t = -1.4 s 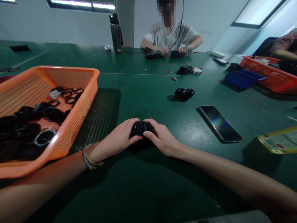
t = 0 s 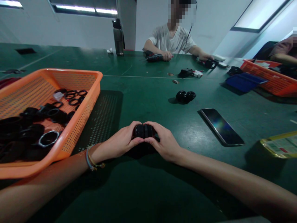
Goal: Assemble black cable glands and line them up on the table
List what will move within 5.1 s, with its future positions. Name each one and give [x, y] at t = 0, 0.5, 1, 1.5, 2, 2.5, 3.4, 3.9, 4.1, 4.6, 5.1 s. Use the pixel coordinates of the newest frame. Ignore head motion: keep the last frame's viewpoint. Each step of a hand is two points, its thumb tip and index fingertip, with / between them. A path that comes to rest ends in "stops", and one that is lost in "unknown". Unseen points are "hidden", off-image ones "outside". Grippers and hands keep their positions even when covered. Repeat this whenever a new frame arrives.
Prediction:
black cable gland: [144, 131] [144, 131] [143, 130] [143, 129] [143, 129] [143, 127] [143, 126] [142, 124] [141, 125] [150, 119] [202, 91]
left hand: [145, 138]/[143, 129] [145, 140]/[142, 128] [143, 134]/[142, 129] [143, 134]/[143, 128] [143, 136]/[142, 126] [142, 129]/[142, 125] [143, 132]/[141, 123] [141, 129]/[139, 122] [142, 130]/[140, 121] [139, 129]/[141, 115] [141, 136]/[147, 123]
right hand: [144, 136]/[142, 127] [144, 134]/[141, 129] [141, 140]/[140, 123] [144, 137]/[142, 125] [144, 132]/[141, 126] [141, 134]/[140, 120] [144, 128]/[141, 123] [142, 133]/[138, 118] [142, 132]/[138, 118] [145, 125]/[150, 115] [194, 94]/[207, 85]

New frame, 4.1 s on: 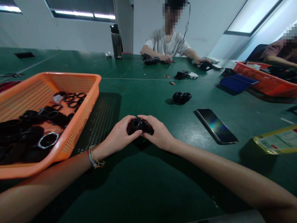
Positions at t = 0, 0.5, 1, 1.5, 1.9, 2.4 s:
black cable gland: [139, 125] [148, 119] [197, 92] [202, 93] [195, 95] [190, 96]
left hand: [140, 131]/[138, 122] [137, 129]/[139, 116] [139, 136]/[145, 124] [139, 137]/[146, 126] [140, 138]/[146, 130] [140, 138]/[147, 131]
right hand: [140, 132]/[136, 119] [144, 125]/[148, 116] [190, 95]/[202, 86] [195, 96]/[206, 89] [193, 95]/[197, 90] [186, 99]/[189, 93]

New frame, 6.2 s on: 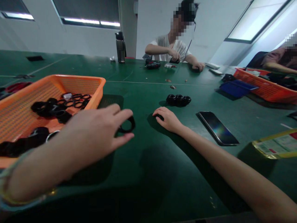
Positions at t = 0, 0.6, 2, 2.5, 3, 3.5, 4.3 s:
black gland cap nut: [127, 125] [134, 133] [148, 130] [148, 130] [153, 129] [149, 129] [146, 133]
black threaded gland body: hidden hidden [138, 134] [132, 132] [132, 131] [138, 131] [137, 133]
left hand: [128, 133]/[124, 118] [138, 139]/[135, 127] [143, 135]/[149, 118] [135, 137]/[131, 127] [135, 136]/[137, 125] [139, 137]/[142, 122] [140, 141]/[140, 129]
right hand: [157, 118]/[153, 118] [157, 117]/[152, 118] [158, 115]/[154, 112] [150, 130]/[148, 121] [146, 133]/[147, 127] [151, 134]/[150, 126] [148, 141]/[145, 129]

